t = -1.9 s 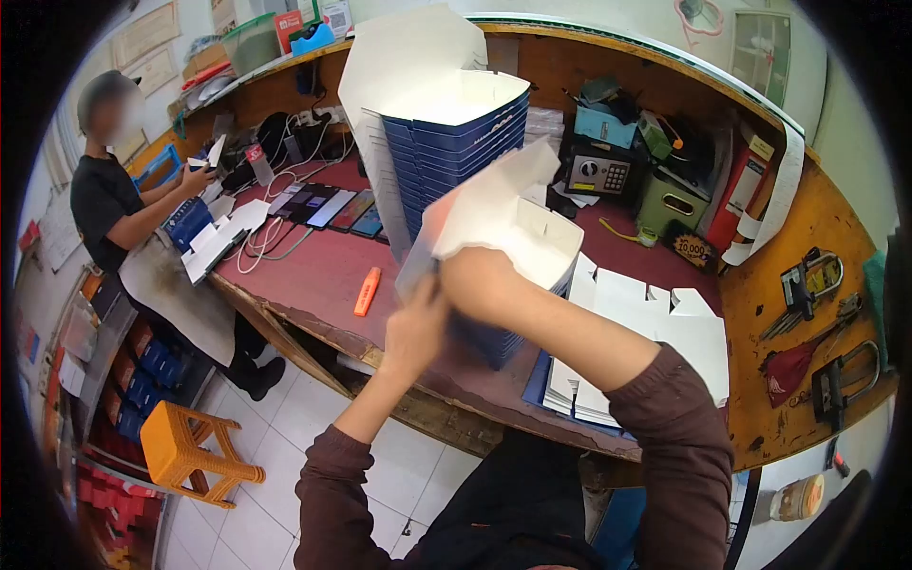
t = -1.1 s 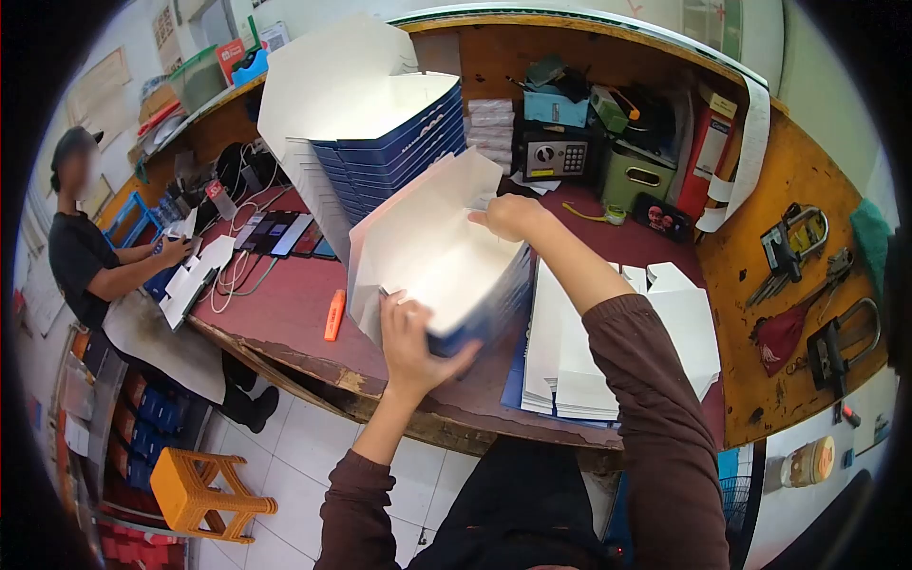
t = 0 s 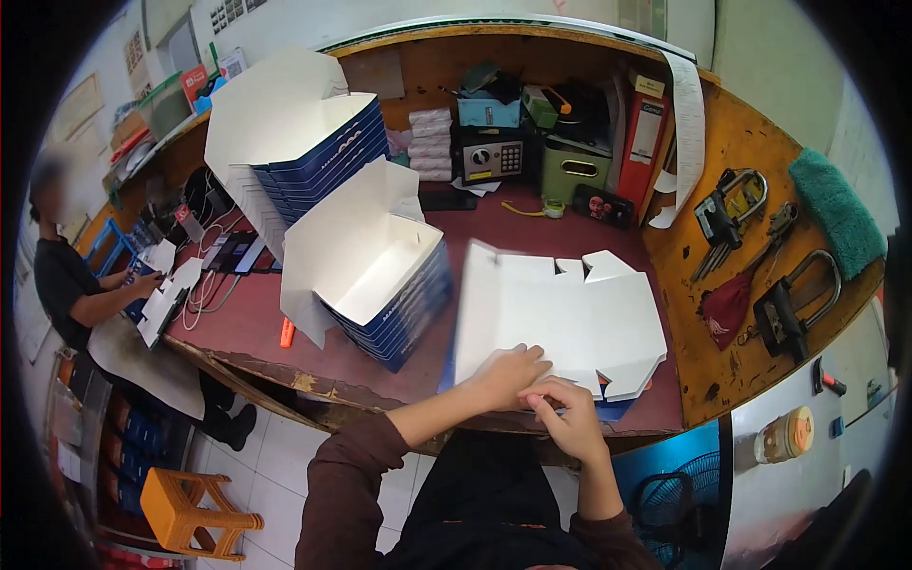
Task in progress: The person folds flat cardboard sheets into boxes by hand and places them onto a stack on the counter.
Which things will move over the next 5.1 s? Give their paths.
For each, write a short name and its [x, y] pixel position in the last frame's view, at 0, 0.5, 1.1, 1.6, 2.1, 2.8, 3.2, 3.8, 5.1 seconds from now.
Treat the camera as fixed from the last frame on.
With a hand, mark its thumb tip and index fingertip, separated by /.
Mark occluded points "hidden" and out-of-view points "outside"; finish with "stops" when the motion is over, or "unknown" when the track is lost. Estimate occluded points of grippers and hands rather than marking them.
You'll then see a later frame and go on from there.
blue and white cardboard box: [560, 321] [561, 326] [572, 284] [612, 296] [642, 292] [581, 402] [550, 357] [587, 344] [582, 307]
left hand: [532, 389]/[544, 366] [548, 365]/[549, 366] [525, 272]/[527, 291] [589, 368]/[593, 343] [518, 301]/[573, 283] [499, 344]/[531, 331] [528, 422]/[555, 388] [574, 394]/[567, 349] [491, 336]/[505, 323]
right hand: [534, 397]/[527, 395] [525, 401]/[523, 386] [523, 399]/[531, 385] [658, 379]/[673, 380] [651, 391]/[685, 368] [579, 408]/[609, 379] [645, 385]/[641, 363] [634, 386]/[617, 361] [588, 354]/[609, 337]

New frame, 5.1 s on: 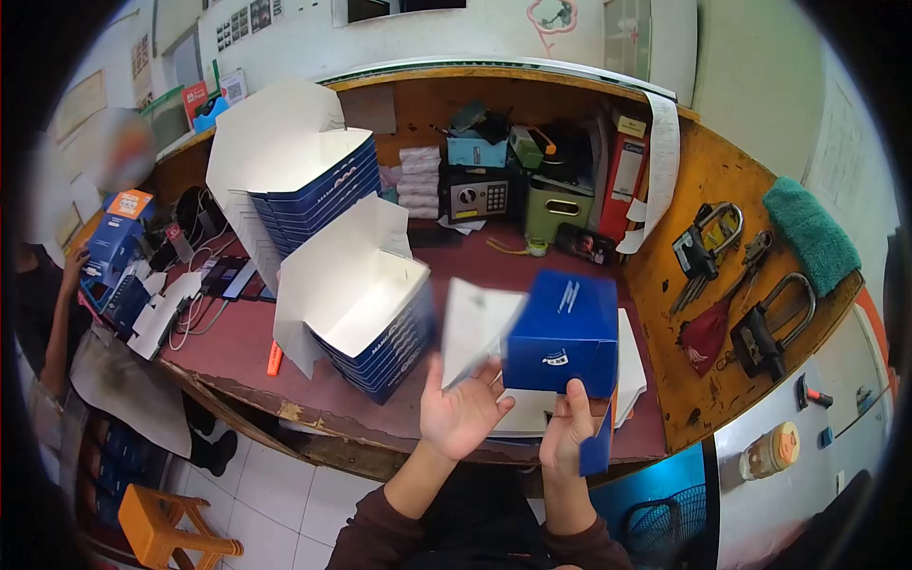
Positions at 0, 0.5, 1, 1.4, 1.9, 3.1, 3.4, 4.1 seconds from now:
blue and white cardboard box: [564, 339] [556, 354] [423, 294] [326, 263] [331, 269] [362, 282] [354, 275] [356, 277]
left hand: [479, 369]/[492, 356] [523, 452]/[502, 454] [391, 384]/[376, 342] [338, 368]/[335, 358] [332, 360]/[334, 357] [389, 360]/[351, 324] [367, 352]/[337, 342] [530, 446]/[540, 402]
right hand: [571, 384]/[590, 368] [564, 378]/[579, 357] [416, 402]/[424, 386] [334, 343]/[351, 327] [348, 349]/[359, 338] [386, 250]/[409, 249] [399, 221]/[407, 215] [547, 371]/[562, 215]

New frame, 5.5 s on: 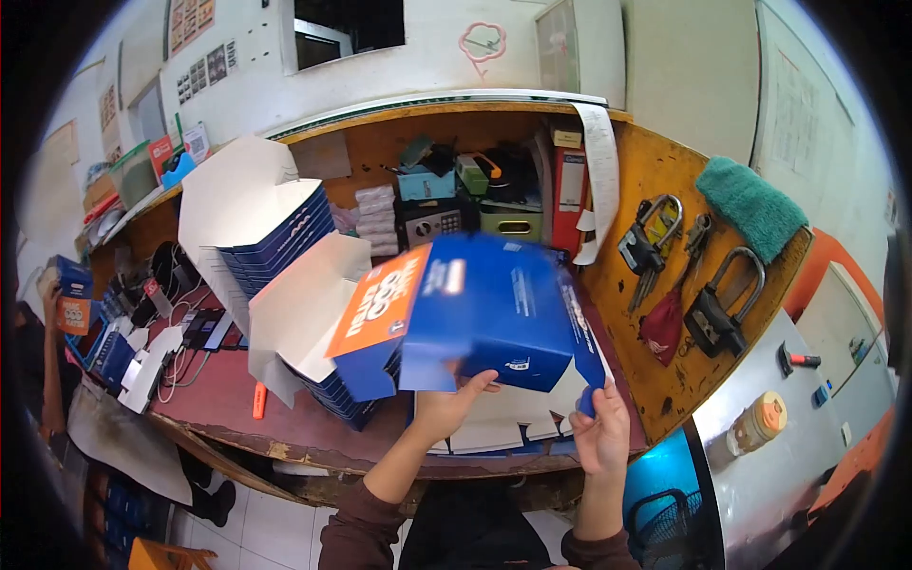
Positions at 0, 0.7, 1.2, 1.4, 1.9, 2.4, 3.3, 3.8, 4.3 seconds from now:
blue and white cardboard box: [477, 313] [576, 372] [532, 405] [503, 404] [520, 341] [465, 299] [516, 357] [505, 377] [320, 300]
left hand: [490, 371]/[484, 348] [504, 389]/[507, 366] [446, 386]/[463, 376] [399, 370]/[438, 354] [502, 455]/[504, 390] [466, 386]/[449, 360] [463, 391]/[468, 400] [466, 436]/[443, 417] [337, 406]/[311, 375]
right hand: [599, 392]/[598, 380] [557, 427]/[601, 394] [615, 413]/[593, 394] [614, 409]/[594, 395] [559, 393]/[571, 375] [567, 363]/[557, 340] [526, 383]/[546, 356] [482, 376]/[495, 352] [344, 393]/[351, 387]

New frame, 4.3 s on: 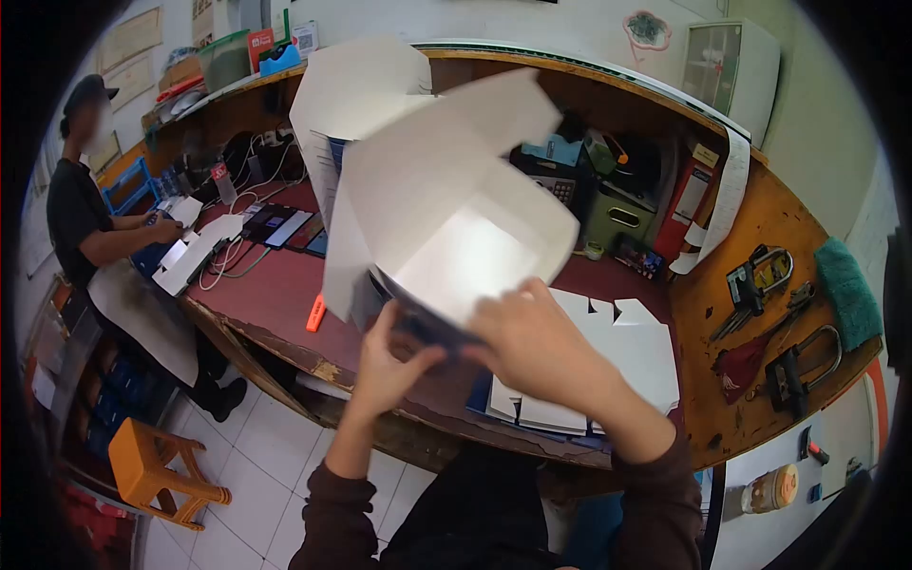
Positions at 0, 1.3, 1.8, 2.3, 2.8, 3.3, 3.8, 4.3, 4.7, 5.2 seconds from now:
blue and white cardboard box: [459, 228] [430, 234] [432, 238] [432, 246] stops
black handheld payment terminal: [510, 220] [510, 220] [510, 220] [510, 220] [510, 220] hidden hidden hidden hidden [535, 233]
left hand: [438, 349]/[414, 306] [405, 323]/[414, 317] [383, 300]/[389, 285] [459, 320]/[440, 298] [440, 325]/[417, 300] [495, 387]/[501, 364] [487, 371]/[494, 349] [486, 365]/[493, 344] [490, 368]/[495, 348] [501, 370]/[503, 349]
right hand: [476, 342]/[483, 337] [396, 273]/[414, 273] [405, 281]/[412, 279] [470, 217]/[488, 226] outside [484, 215]/[438, 238] [501, 257]/[503, 241] [509, 242]/[514, 236] [513, 249]/[522, 235] [538, 228]/[539, 217]

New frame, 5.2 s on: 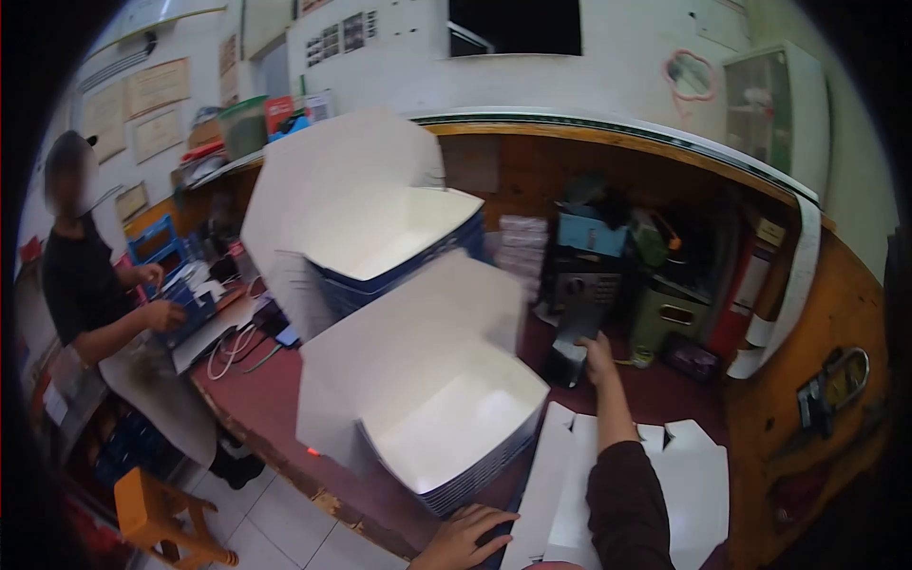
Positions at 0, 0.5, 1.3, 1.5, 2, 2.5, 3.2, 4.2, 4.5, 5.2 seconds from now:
black handheld payment terminal: [574, 342] [576, 346] [580, 342] [581, 342] [564, 347] [562, 350] [574, 345] [571, 348] [538, 351] hidden
left hand: [520, 541]/[526, 517] [515, 536]/[519, 513] [514, 536]/[521, 514] [514, 536]/[520, 514] [514, 535]/[520, 513] [516, 536]/[520, 514] [514, 536]/[520, 513] [515, 536]/[520, 513] [517, 540]/[522, 516] outside/[596, 547]
right hand: [578, 340]/[579, 326] [602, 318]/[589, 320] [605, 318]/[590, 319] [605, 319]/[595, 320] [559, 350]/[582, 318] [565, 337]/[585, 318] [595, 328]/[588, 325] [568, 331]/[594, 321] [552, 328]/[557, 323] outside/[601, 535]

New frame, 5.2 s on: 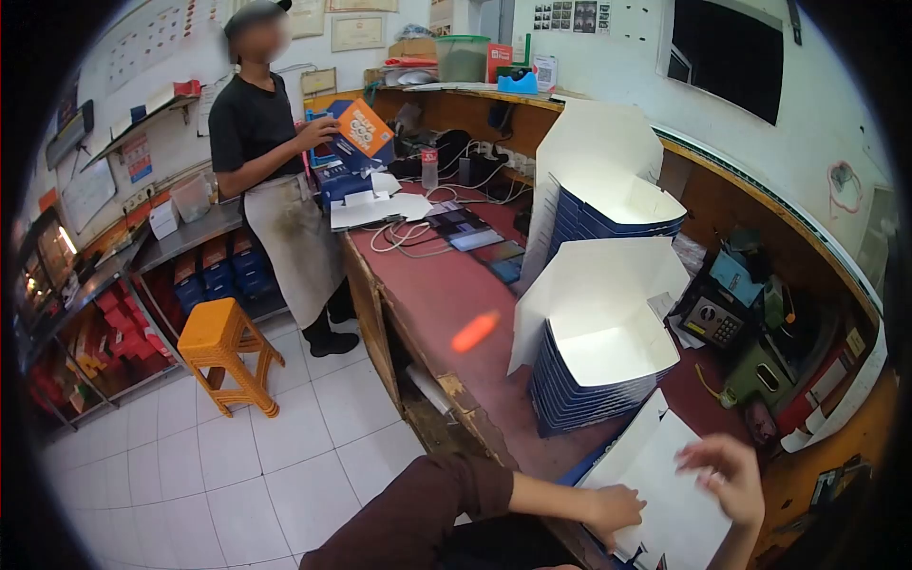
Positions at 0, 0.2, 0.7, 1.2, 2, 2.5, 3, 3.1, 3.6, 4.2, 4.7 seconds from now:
blue and white cardboard box: [670, 492] [672, 494] [747, 408] [699, 487] outside [647, 551] [724, 518] [720, 513] [726, 485] [716, 519] [696, 532]
left hand: [605, 549]/[635, 517] [636, 529]/[637, 512] [714, 492]/[723, 473] outside/[707, 566] [702, 534]/[710, 537] [671, 494]/[673, 488] [655, 522]/[695, 548] outside/[704, 544] [689, 533]/[703, 514] [680, 517]/[671, 522] [680, 511]/[686, 482]
right hand: [695, 483]/[690, 454] outside [688, 549]/[684, 534] outside outside outside outside [702, 565]/[718, 558] outside [714, 556]/[745, 548] [669, 521]/[695, 505]

